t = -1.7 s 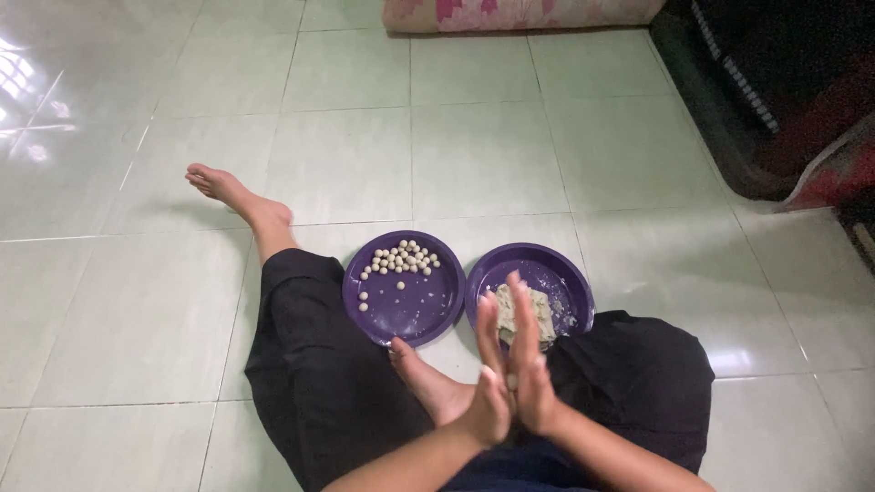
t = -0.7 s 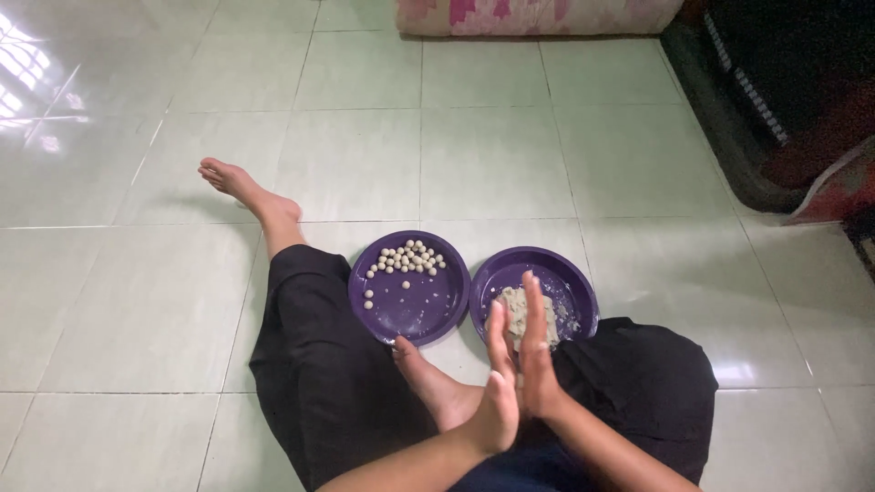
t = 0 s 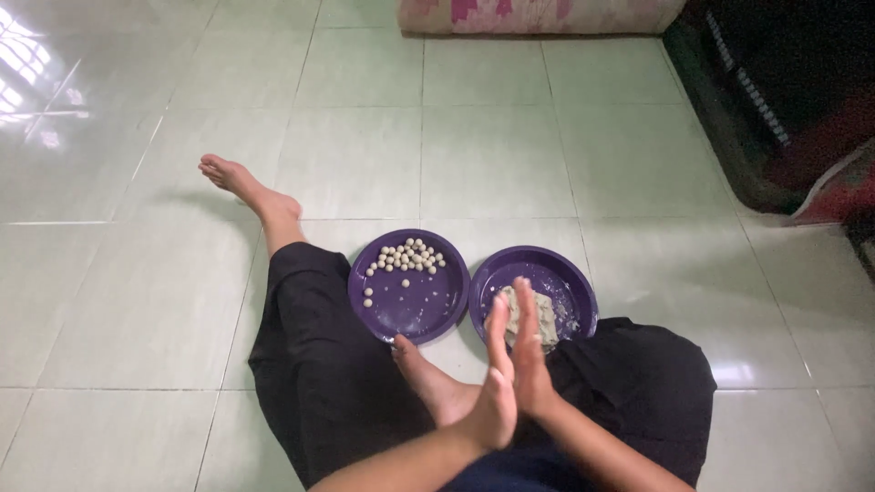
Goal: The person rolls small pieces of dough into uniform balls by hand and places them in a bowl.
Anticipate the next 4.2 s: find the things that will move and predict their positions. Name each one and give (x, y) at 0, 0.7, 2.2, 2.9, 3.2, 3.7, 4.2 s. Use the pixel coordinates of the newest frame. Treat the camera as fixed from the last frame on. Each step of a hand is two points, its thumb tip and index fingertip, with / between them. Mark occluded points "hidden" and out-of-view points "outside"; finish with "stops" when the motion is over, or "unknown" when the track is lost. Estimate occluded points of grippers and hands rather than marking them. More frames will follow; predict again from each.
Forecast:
small round dough ball: hidden hidden (515, 384) (514, 387) (520, 385) (519, 372) (519, 360)
left hand: (407, 333)/(497, 286) (407, 339)/(492, 293) (476, 340)/(500, 309) (484, 369)/(486, 304) (481, 365)/(496, 310) (478, 364)/(483, 297) (477, 337)/(483, 281)
right hand: (528, 341)/(523, 285) (522, 353)/(511, 295) (543, 354)/(526, 284) (546, 353)/(538, 280) (543, 367)/(529, 291) (532, 370)/(512, 301) (551, 332)/(529, 267)

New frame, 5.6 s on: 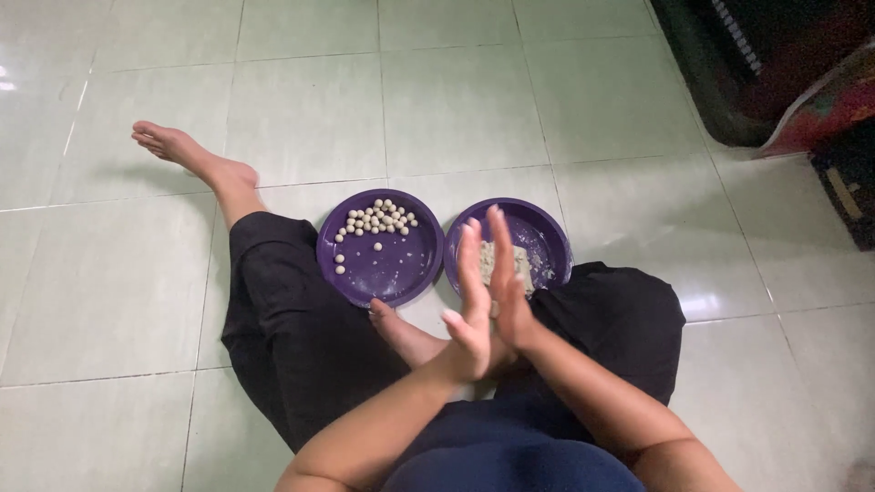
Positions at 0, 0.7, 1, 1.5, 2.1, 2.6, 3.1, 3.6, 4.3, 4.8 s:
small round dough ball: (494, 309) (483, 311) (457, 289) (429, 265) hidden hidden hidden hidden hidden hidden
left hand: (431, 285)/(443, 253) (419, 287)/(436, 264) (412, 275)/(430, 256) (375, 255)/(398, 243) (369, 223)/(377, 223) (501, 264)/(498, 265) (499, 261)/(496, 271) (496, 275)/(501, 271) (505, 278)/(497, 253) (495, 278)/(492, 271)
right hand: (519, 285)/(496, 217) (504, 288)/(478, 229) (470, 292)/(454, 244) (435, 249)/(424, 244) (449, 208)/(453, 205) (515, 270)/(512, 262) (512, 271)/(518, 272) (509, 269)/(507, 268) (508, 266)/(503, 263) (498, 279)/(507, 252)

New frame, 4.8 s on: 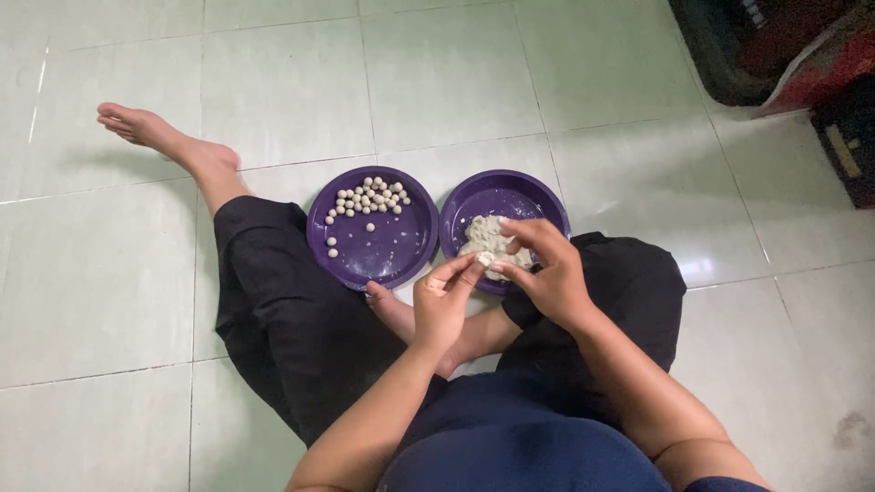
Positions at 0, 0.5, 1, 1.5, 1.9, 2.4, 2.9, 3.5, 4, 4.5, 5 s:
small piece of pale dough: (485, 258) (477, 282) hidden hidden hidden hidden hidden hidden hidden hidden (481, 326)
left hand: (485, 266)/(482, 258) (448, 256)/(452, 224) (441, 271)/(452, 229) (415, 283)/(437, 232) (414, 289)/(441, 232) (415, 293)/(445, 232) (425, 296)/(453, 226) (429, 315)/(452, 232) (429, 314)/(431, 222) (449, 323)/(427, 246) (451, 321)/(449, 249)
right hand: (489, 267)/(498, 239) (486, 285)/(481, 276) (486, 273)/(487, 198) (488, 296)/(464, 213) (484, 307)/(451, 220) (492, 283)/(456, 206) (506, 308)/(472, 210) (487, 291)/(474, 203) (493, 287)/(477, 208) (492, 265)/(483, 200) (503, 271)/(497, 200)

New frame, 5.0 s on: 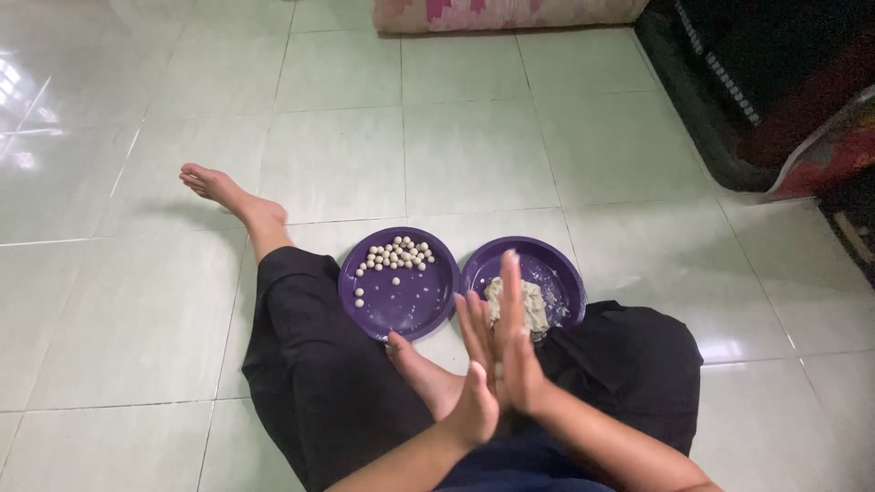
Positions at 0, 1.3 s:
right hand: (520, 319)/(516, 257) (508, 337)/(491, 274)

